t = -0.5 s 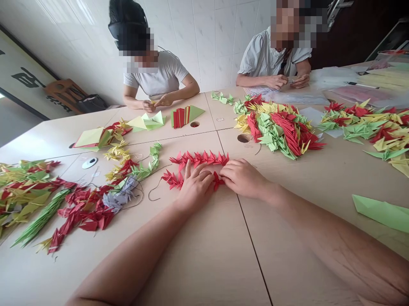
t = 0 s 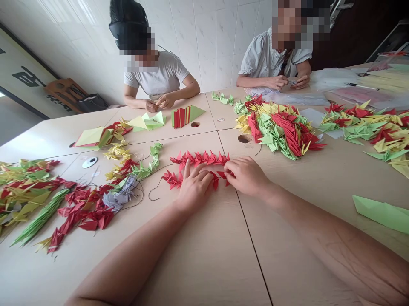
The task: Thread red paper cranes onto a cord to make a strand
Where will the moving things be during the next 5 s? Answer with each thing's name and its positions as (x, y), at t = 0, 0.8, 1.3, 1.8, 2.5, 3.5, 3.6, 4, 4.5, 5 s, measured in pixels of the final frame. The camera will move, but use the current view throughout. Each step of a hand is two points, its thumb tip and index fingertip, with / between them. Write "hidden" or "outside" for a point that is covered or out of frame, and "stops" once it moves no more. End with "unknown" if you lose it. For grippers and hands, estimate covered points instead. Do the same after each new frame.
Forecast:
left hand: (211, 180)/(214, 183) (211, 181)/(214, 182) (212, 180)/(214, 183) (212, 181)/(215, 183) (214, 181)/(215, 179) (212, 184)/(219, 173) (213, 185)/(220, 174) (214, 186)/(221, 174) (194, 187)/(197, 179) (196, 186)/(199, 183)
right hand: (228, 171)/(227, 176) (228, 173)/(227, 172) (238, 174)/(230, 179) (225, 174)/(221, 175) (222, 177)/(220, 181) (223, 175)/(221, 175) (222, 176)/(220, 175) (226, 174)/(224, 176) (218, 180)/(213, 181) (218, 182)/(220, 185)

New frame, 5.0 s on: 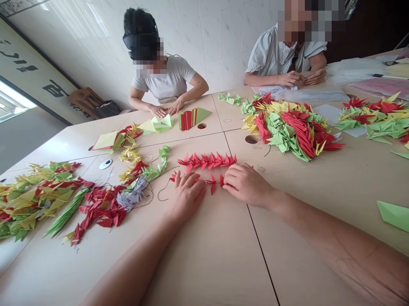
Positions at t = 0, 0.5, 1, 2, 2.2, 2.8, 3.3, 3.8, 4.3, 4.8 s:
strand of red paper cranes: (212, 183) (213, 180) (213, 182) (219, 183) (219, 185) (218, 183) (221, 185) (222, 184) (216, 183) (205, 184)
left hand: (203, 188)/(206, 185) (208, 191)/(212, 185) (199, 189)/(202, 179) (204, 190)/(204, 181) (204, 191)/(205, 181) (201, 192)/(203, 180) (185, 190)/(185, 175) (184, 189)/(190, 182) (173, 181)/(172, 179) (157, 174)/(156, 175)
right hand: (224, 184)/(226, 187) (219, 196)/(216, 190) (223, 191)/(224, 190) (223, 190)/(224, 187) (222, 191)/(215, 183) (221, 194)/(217, 187) (240, 165)/(236, 161) (252, 169)/(251, 166) (245, 175)/(240, 170) (242, 180)/(235, 172)

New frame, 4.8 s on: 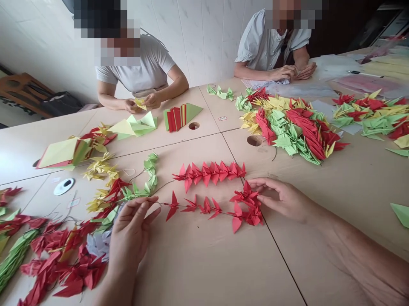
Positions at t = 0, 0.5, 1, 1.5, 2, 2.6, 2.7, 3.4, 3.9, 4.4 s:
strand of red paper cranes: (216, 207) (212, 206) (206, 209) (208, 200) (209, 200) (211, 199) (211, 199) (210, 199) (211, 201) (207, 205)
left hand: (148, 202)/(145, 202) (147, 207)/(141, 203) (132, 204)/(122, 203) (149, 202)/(143, 198) (153, 203)/(146, 200) (152, 203)/(147, 201) (152, 203)/(147, 201) (153, 203)/(148, 201) stops
right hand: (258, 195)/(247, 185) (260, 190)/(256, 194) (267, 181)/(266, 184) (268, 181)/(263, 181) (261, 189)/(253, 180) (265, 188)/(259, 184) (264, 190)/(255, 183) (253, 209)/(242, 195) (245, 220)/(236, 203) (239, 221)/(229, 205)

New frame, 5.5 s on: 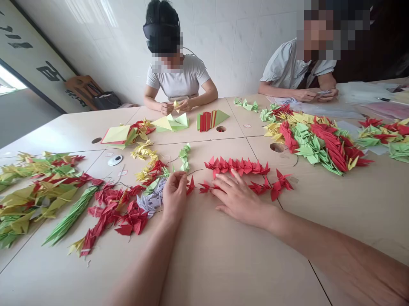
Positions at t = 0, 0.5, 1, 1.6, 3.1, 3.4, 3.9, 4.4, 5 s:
right hand: (216, 206)/(212, 193) (202, 203)/(201, 193) (236, 195)/(227, 181) (293, 175)/(286, 170) (285, 186)/(279, 179) (276, 194)/(269, 183) (278, 192)/(270, 183) (275, 197)/(267, 188) (265, 203)/(256, 189)

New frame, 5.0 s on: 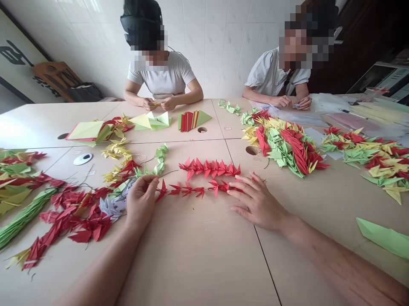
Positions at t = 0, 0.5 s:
right hand: (231, 206)/(225, 192) (195, 210)/(192, 196)

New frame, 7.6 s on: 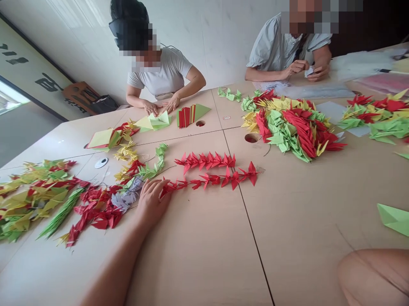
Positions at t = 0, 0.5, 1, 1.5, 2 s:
left hand: (168, 190)/(170, 182) (168, 188)/(165, 177) stops

